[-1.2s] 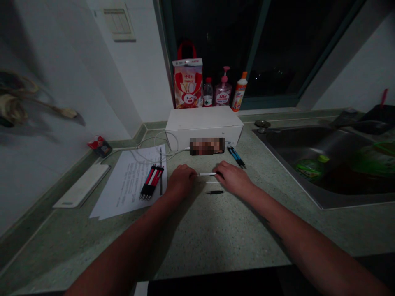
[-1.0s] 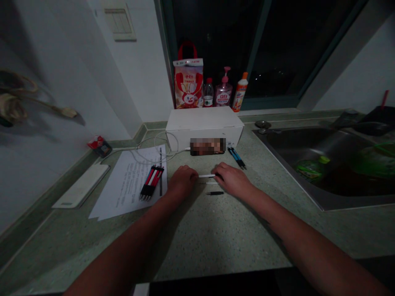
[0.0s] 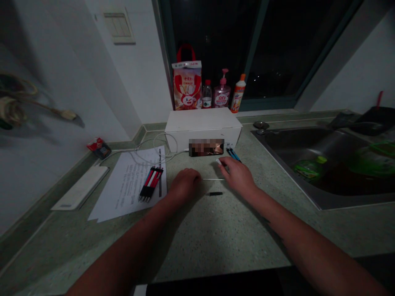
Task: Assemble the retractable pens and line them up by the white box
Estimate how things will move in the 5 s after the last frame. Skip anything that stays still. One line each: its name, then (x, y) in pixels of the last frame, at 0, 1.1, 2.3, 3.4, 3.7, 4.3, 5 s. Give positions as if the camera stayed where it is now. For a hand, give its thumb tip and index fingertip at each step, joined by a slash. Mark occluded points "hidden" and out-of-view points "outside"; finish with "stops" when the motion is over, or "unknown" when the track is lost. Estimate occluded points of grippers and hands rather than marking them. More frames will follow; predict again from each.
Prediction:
white pen barrel: (222, 165) (219, 163) (217, 166) (212, 174) stops
thin ink refill: (212, 179) (212, 156) (209, 164) hidden hidden hidden hidden
black pen grip section: (215, 194) (215, 194) (195, 166) (203, 174) stops
left hand: (196, 179)/(199, 181) (202, 176)/(203, 166) (190, 169)/(195, 165) (196, 174)/(200, 175) (197, 175)/(200, 177) stops
right hand: (220, 166)/(217, 163) (221, 168)/(213, 158) (224, 168)/(212, 162) (212, 175)/(208, 174) (211, 174)/(207, 175) stops

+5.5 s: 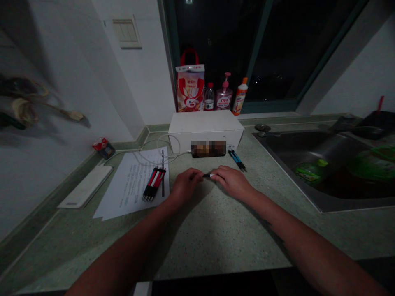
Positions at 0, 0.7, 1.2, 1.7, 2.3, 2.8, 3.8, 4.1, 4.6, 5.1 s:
white pen barrel: (213, 175) (213, 176) (217, 171) (217, 173) (217, 173) (219, 161) (240, 158) stops
black pen grip section: (206, 176) (206, 176) (213, 184) (213, 185) (213, 185) (216, 176) hidden hidden hidden (246, 166)
red pen barrel: (159, 181) (159, 181) (159, 181) (159, 181) (159, 181) (159, 181) (159, 181) (171, 180) (190, 178) (207, 177)
black pen grip section: hidden hidden hidden hidden hidden hidden hidden hidden (193, 175) (201, 181)
left hand: (201, 176)/(202, 175) (200, 177)/(202, 176) (211, 193)/(211, 193) (211, 193)/(211, 194) (212, 194)/(212, 194) (210, 188)/(212, 185) (204, 184)/(209, 177) (175, 171)/(176, 170) (190, 177)/(194, 177) (205, 183)/(207, 177)
right hand: (212, 176)/(211, 178) (213, 177)/(210, 178) (217, 165)/(220, 156) (217, 166)/(221, 159) (216, 166)/(218, 158) (215, 168)/(213, 161) (244, 162)/(243, 162) (243, 161)/(243, 160) (228, 164)/(225, 164) (212, 177)/(212, 176)

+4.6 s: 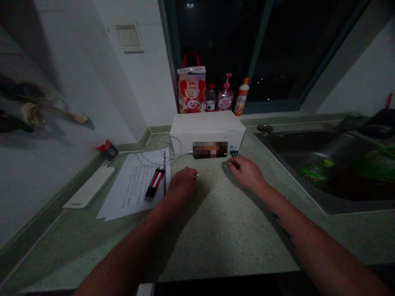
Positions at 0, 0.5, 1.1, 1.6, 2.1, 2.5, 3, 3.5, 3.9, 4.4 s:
red pen barrel: (191, 179) (209, 177) (211, 174) (215, 175) (214, 178) (216, 178) (214, 178) (218, 176) (226, 162) (221, 168)
black pen grip section: (194, 176) (203, 182) (199, 177) (199, 178) (201, 180) (201, 179) (201, 181) (201, 181) (197, 178) (207, 193)
thin ink refill: hidden hidden hidden hidden hidden hidden hidden (210, 178) (206, 170) (219, 194)
left hand: (192, 178)/(196, 178) (206, 184)/(209, 178) (200, 175)/(206, 176) (204, 179)/(206, 178) (204, 181)/(207, 179) (203, 181)/(207, 179) (204, 181)/(208, 179) (204, 183)/(209, 179) (199, 179)/(202, 177) (210, 193)/(212, 188)
right hand: (229, 165)/(226, 164) (213, 178)/(214, 177) (216, 172)/(217, 171) (214, 177)/(214, 175) (214, 178)/(214, 183) (213, 180)/(211, 178) (213, 180)/(212, 183) (215, 178)/(212, 178) (225, 164)/(220, 163) (220, 170)/(214, 168)

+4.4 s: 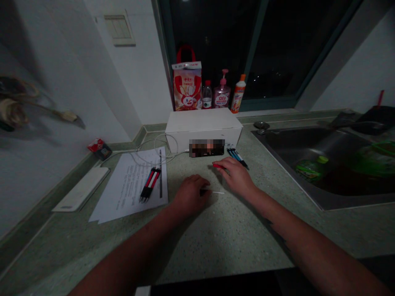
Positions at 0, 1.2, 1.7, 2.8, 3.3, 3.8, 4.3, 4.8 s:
red pen barrel: (218, 166) (215, 173) (211, 176) stops
black pen grip section: (204, 192) (207, 191) (207, 190) (206, 191) (202, 185) (196, 180) (197, 181) (193, 177)
thin ink refill: (217, 192) (217, 192) (216, 191) (215, 191) (213, 184) (208, 177) (211, 178) (205, 177)
left hand: (207, 191)/(209, 187) (209, 188)/(214, 187) (206, 185)/(209, 186) (205, 187)/(206, 187) (203, 186)/(204, 185) (196, 179)/(199, 178) (199, 181)/(202, 181) (196, 177)/(198, 176)
right hand: (218, 168)/(212, 166) (213, 173)/(211, 173) (217, 177)/(215, 177) (212, 179)/(211, 179) (210, 187)/(210, 187) (216, 177)/(215, 179) (214, 179)/(211, 179) (214, 176)/(212, 179)

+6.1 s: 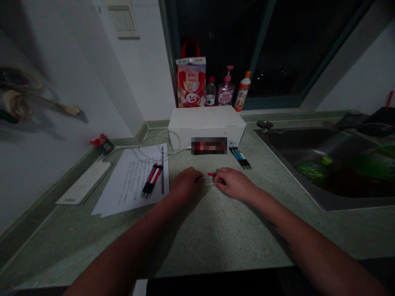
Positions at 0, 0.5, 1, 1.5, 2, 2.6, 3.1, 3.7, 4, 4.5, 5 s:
black pen grip section: (199, 178) (201, 177) (208, 174) (211, 173) (212, 173) (213, 174) (217, 174) (214, 190) (214, 191) (213, 191) (215, 177)
left hand: (200, 180)/(202, 179) (207, 180)/(203, 177) (203, 176)/(206, 175) (202, 174)/(205, 182) (203, 175)/(207, 177) (203, 176)/(207, 175) (204, 176)/(207, 176) (191, 176)/(197, 175) (191, 178)/(195, 178) (191, 179)/(195, 179) (202, 178)/(205, 177)
right hand: (218, 183)/(216, 186) (210, 184)/(206, 178) (215, 172)/(213, 176) (215, 173)/(214, 175) (212, 176)/(210, 173) (211, 177)/(210, 174) (212, 175)/(210, 176) (212, 194)/(210, 192) (211, 195)/(209, 192) (212, 197)/(209, 193) (214, 181)/(213, 179)

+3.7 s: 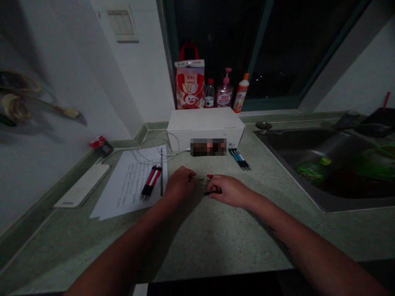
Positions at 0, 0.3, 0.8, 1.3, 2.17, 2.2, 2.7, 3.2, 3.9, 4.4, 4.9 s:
black pen grip section: (213, 192) (213, 193) (213, 192) (214, 178) (210, 175) (210, 175) (212, 175) (209, 175) (209, 175) (212, 182) (217, 196)
left hand: (190, 178)/(196, 177) (190, 180)/(195, 180) (190, 180)/(194, 180) (201, 179)/(204, 178) (204, 178)/(205, 177) (204, 178)/(205, 177) (203, 177)/(205, 176) (203, 176)/(204, 175) (204, 177)/(205, 177) (206, 185)/(209, 184) (201, 182)/(204, 183)
right hand: (211, 195)/(209, 194) (210, 196)/(208, 193) (211, 198)/(208, 194) (213, 182)/(212, 180) (212, 176)/(209, 177) (212, 175)/(208, 176) (210, 179)/(210, 173) (211, 175)/(211, 179) (211, 176)/(211, 179) (211, 174)/(216, 186) (217, 185)/(216, 186)

